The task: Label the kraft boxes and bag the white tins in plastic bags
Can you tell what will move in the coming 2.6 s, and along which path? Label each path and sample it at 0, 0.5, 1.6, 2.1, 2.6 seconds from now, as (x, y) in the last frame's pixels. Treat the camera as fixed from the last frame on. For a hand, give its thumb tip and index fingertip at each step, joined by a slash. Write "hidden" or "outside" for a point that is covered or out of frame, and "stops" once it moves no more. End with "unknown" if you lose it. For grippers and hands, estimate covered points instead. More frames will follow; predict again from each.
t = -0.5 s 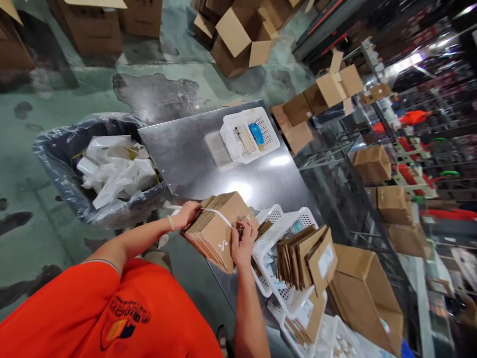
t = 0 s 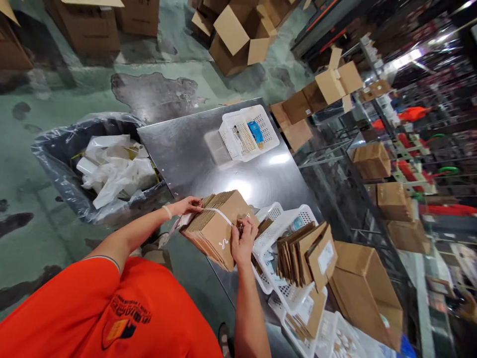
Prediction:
white binding strap: (218, 213) (219, 213) (230, 209) (163, 123) hidden
strip of shipping labels: (176, 226) (175, 227) (147, 232) (142, 229) (136, 226)
left hand: (204, 213)/(197, 209) (206, 205)/(200, 208) (167, 221)/(161, 212) unknown
right hand: (234, 226)/(236, 221) (234, 226)/(236, 222) (250, 248)/(246, 250) (117, 210)/(120, 213) (153, 201)/(155, 195)

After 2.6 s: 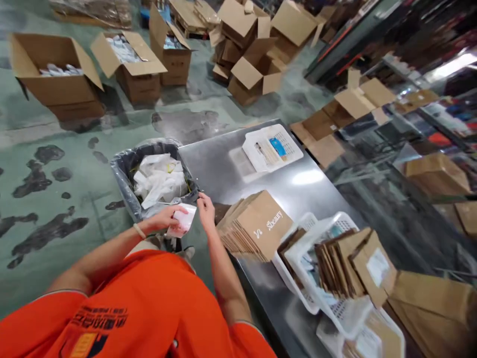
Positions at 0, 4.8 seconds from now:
right hand: (194, 201)/(193, 199) (253, 213)/(267, 201)

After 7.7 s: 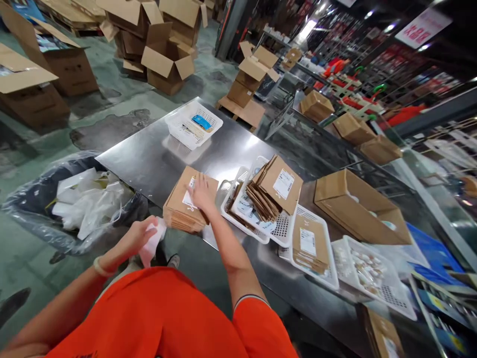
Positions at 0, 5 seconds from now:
right hand: (187, 185)/(196, 177) outside

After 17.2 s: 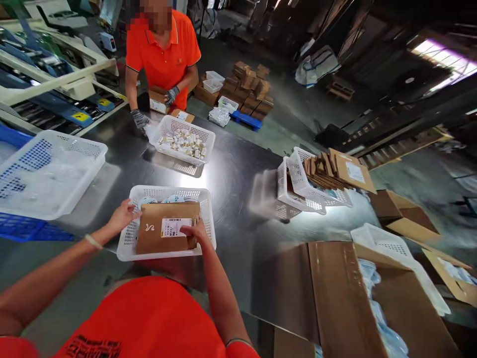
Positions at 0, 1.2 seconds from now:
small stack of labeled kraft boxes: (168, 228) (209, 148)
left hand: (143, 212)/(139, 204) (148, 176)/(142, 168)
right hand: (180, 227)/(190, 219) (215, 157)/(216, 156)

